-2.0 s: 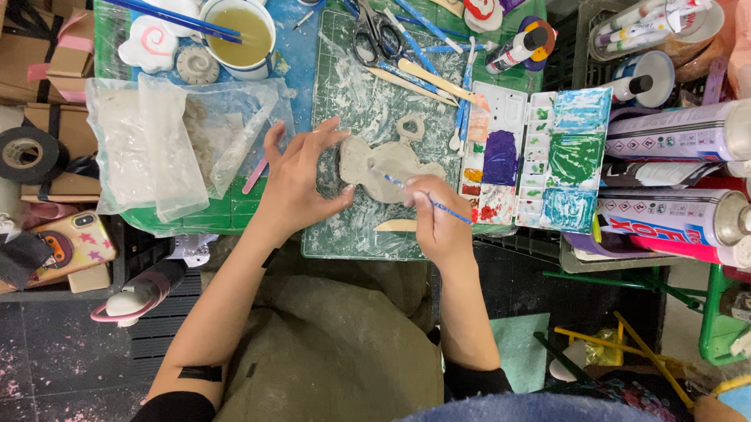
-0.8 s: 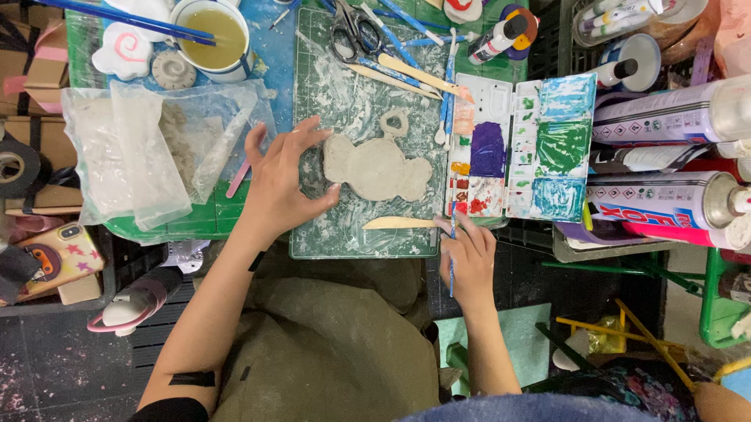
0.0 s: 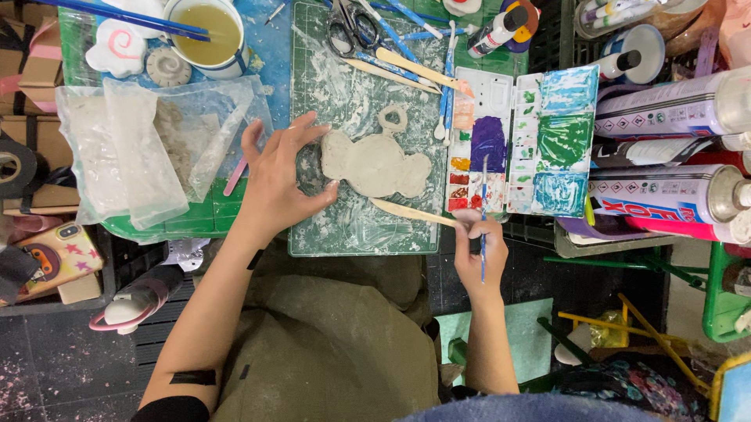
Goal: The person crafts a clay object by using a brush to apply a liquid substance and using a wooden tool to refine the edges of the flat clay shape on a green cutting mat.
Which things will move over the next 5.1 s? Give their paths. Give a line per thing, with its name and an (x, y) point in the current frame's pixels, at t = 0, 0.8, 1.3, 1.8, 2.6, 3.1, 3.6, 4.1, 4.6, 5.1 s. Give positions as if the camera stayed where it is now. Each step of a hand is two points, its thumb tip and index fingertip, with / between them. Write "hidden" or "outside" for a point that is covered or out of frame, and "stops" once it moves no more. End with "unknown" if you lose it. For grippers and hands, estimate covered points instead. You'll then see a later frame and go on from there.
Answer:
thin blue paintbrush: (483, 220) (468, 259) (467, 248) (441, 239) (466, 226) (433, 232) (421, 232) (425, 223) (406, 210) (404, 201)
wooden clay knife: (415, 213) (398, 210) stops
right hand: (460, 223)/(474, 233) (467, 251)/(451, 246) (465, 239)/(449, 237) (435, 233)/(421, 233) (466, 217)/(446, 220) (430, 222)/(416, 222) (419, 223)/(405, 222) (432, 219)/(417, 218) (406, 206)/(398, 201) (405, 198)/(398, 198)

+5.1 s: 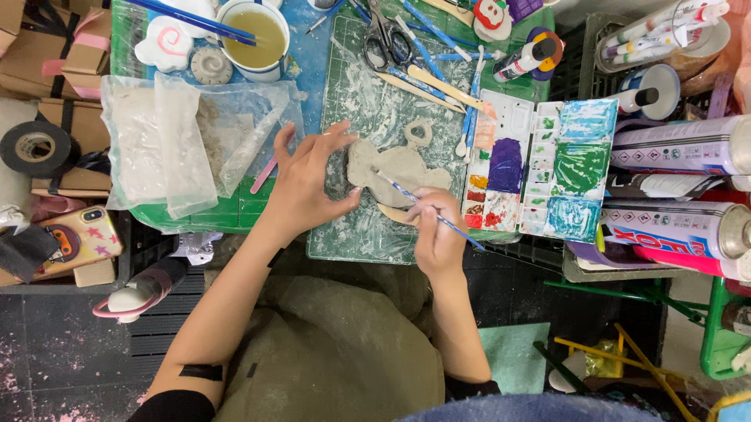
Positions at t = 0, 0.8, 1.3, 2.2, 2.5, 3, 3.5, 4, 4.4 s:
thin blue paintbrush: (428, 210) (422, 214) (424, 217) (519, 244) (491, 242) (468, 210) (509, 251) (462, 249) (478, 265)
wooden clay knife: (411, 217) (411, 217) (411, 217) (411, 217) (411, 217) (411, 217) (411, 217) (420, 223) (427, 246)
right hand: (429, 208)/(422, 207) (415, 206)/(411, 207) (421, 208)/(413, 212) (515, 227)/(498, 217) (491, 235)/(479, 226) (464, 200)/(455, 190) (498, 235)/(480, 239) (450, 242)/(456, 241) (458, 257)/(472, 261)

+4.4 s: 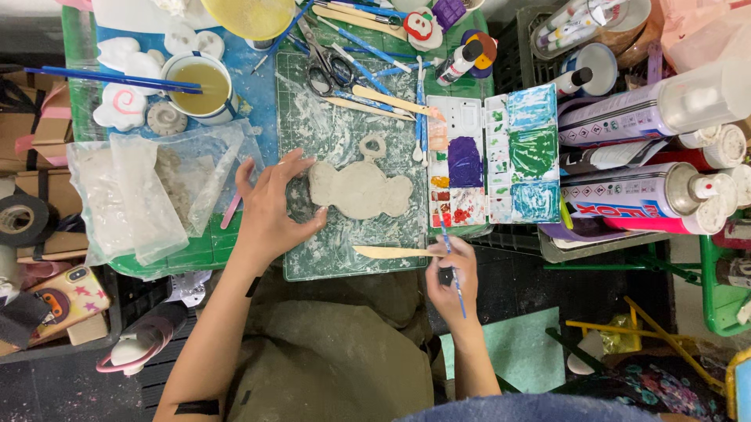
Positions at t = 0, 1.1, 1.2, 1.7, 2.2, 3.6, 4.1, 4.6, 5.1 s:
thin blue paintbrush: (452, 263) (235, 186) (212, 174) (207, 173) (202, 195) (417, 262) (530, 210) outside outside
wooden clay knife: (398, 252) (382, 255) stops
left hand: (323, 211)/(303, 160) (331, 219)/(321, 177) (324, 217)/(302, 160) (317, 211)/(298, 161) (325, 215)/(312, 173) (310, 217)/(295, 168) (307, 220)/(285, 168) (310, 219)/(287, 162) (308, 216)/(288, 158)
right hand: (433, 257)/(444, 260) (232, 190)/(213, 185) (218, 173)/(187, 160) (202, 158)/(167, 144) (198, 189)/(191, 176) (391, 262)/(375, 245) (572, 194)/(522, 194) outside outside

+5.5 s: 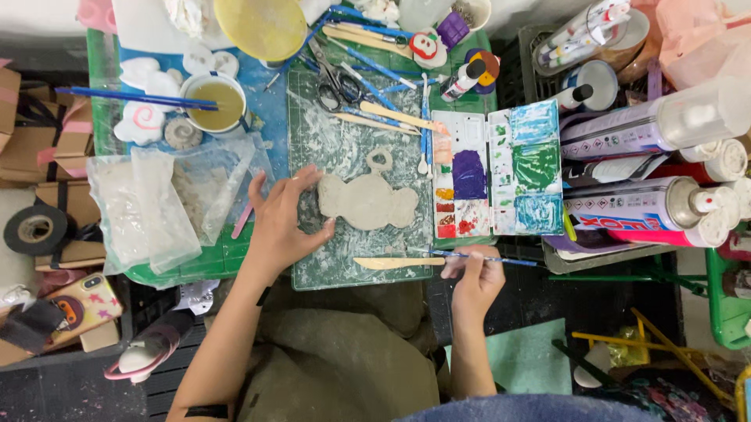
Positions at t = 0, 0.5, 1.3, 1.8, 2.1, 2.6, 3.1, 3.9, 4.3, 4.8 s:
thin blue paintbrush: (481, 257) (459, 266) (458, 270) (442, 270) (440, 270) (453, 265) (460, 268) (440, 22) (531, 164) (448, 271)
left hand: (331, 223)/(316, 174) (334, 228)/(319, 183) (334, 227)/(321, 181) (335, 228)/(317, 177) (335, 228)/(316, 176) (335, 228)/(315, 175) (334, 229)/(318, 181) (334, 252)/(321, 207) (332, 233)/(313, 181) (333, 230)/(314, 175)
right hand: (478, 250)/(463, 255) (457, 260)/(447, 261) (447, 260)/(438, 262) (437, 263)/(432, 264) (431, 261)/(429, 263) (446, 257)/(438, 260) (447, 259)/(439, 262) (432, 22)/(442, 26) (513, 149)/(522, 156) (440, 264)/(442, 268)

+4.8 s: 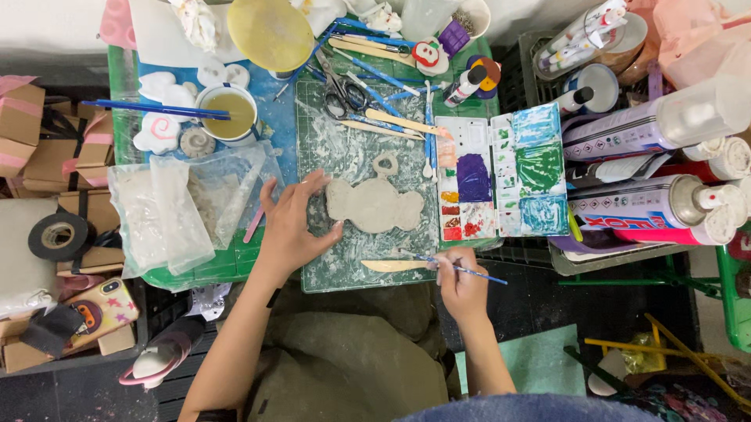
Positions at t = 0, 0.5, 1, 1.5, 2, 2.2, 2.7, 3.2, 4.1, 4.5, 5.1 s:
thin blue paintbrush: (453, 266) (454, 269) (454, 270) (452, 272) (460, 273) (452, 273) (458, 263) (451, 205) (439, 203) (439, 203) (444, 196)
right hand: (445, 259)/(448, 263) (443, 261)/(443, 264) (442, 259)/(442, 260) (437, 264)/(437, 261) (442, 260)/(442, 263) (438, 264)/(441, 263) (449, 256)/(449, 261) (451, 200)/(446, 198) (433, 200)/(428, 195) (433, 205)/(428, 198) (434, 193)/(429, 193)

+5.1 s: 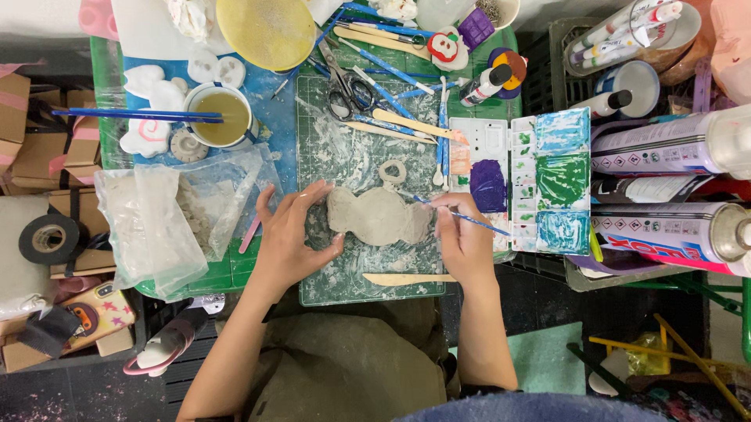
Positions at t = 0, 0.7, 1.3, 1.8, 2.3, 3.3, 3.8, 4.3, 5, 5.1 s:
thin blue paintbrush: (453, 212) (443, 199) (447, 203) (453, 208) (449, 209) (465, 286) (464, 278) (491, 281) (452, 200) (458, 199)
right hand: (443, 209)/(437, 207) (428, 196)/(426, 191) (432, 199)/(426, 197) (439, 205)/(434, 201) (436, 202)/(432, 197) (452, 274)/(442, 274) (452, 269)/(440, 269) (469, 265)/(460, 263) (446, 192)/(439, 190) (453, 193)/(445, 191)

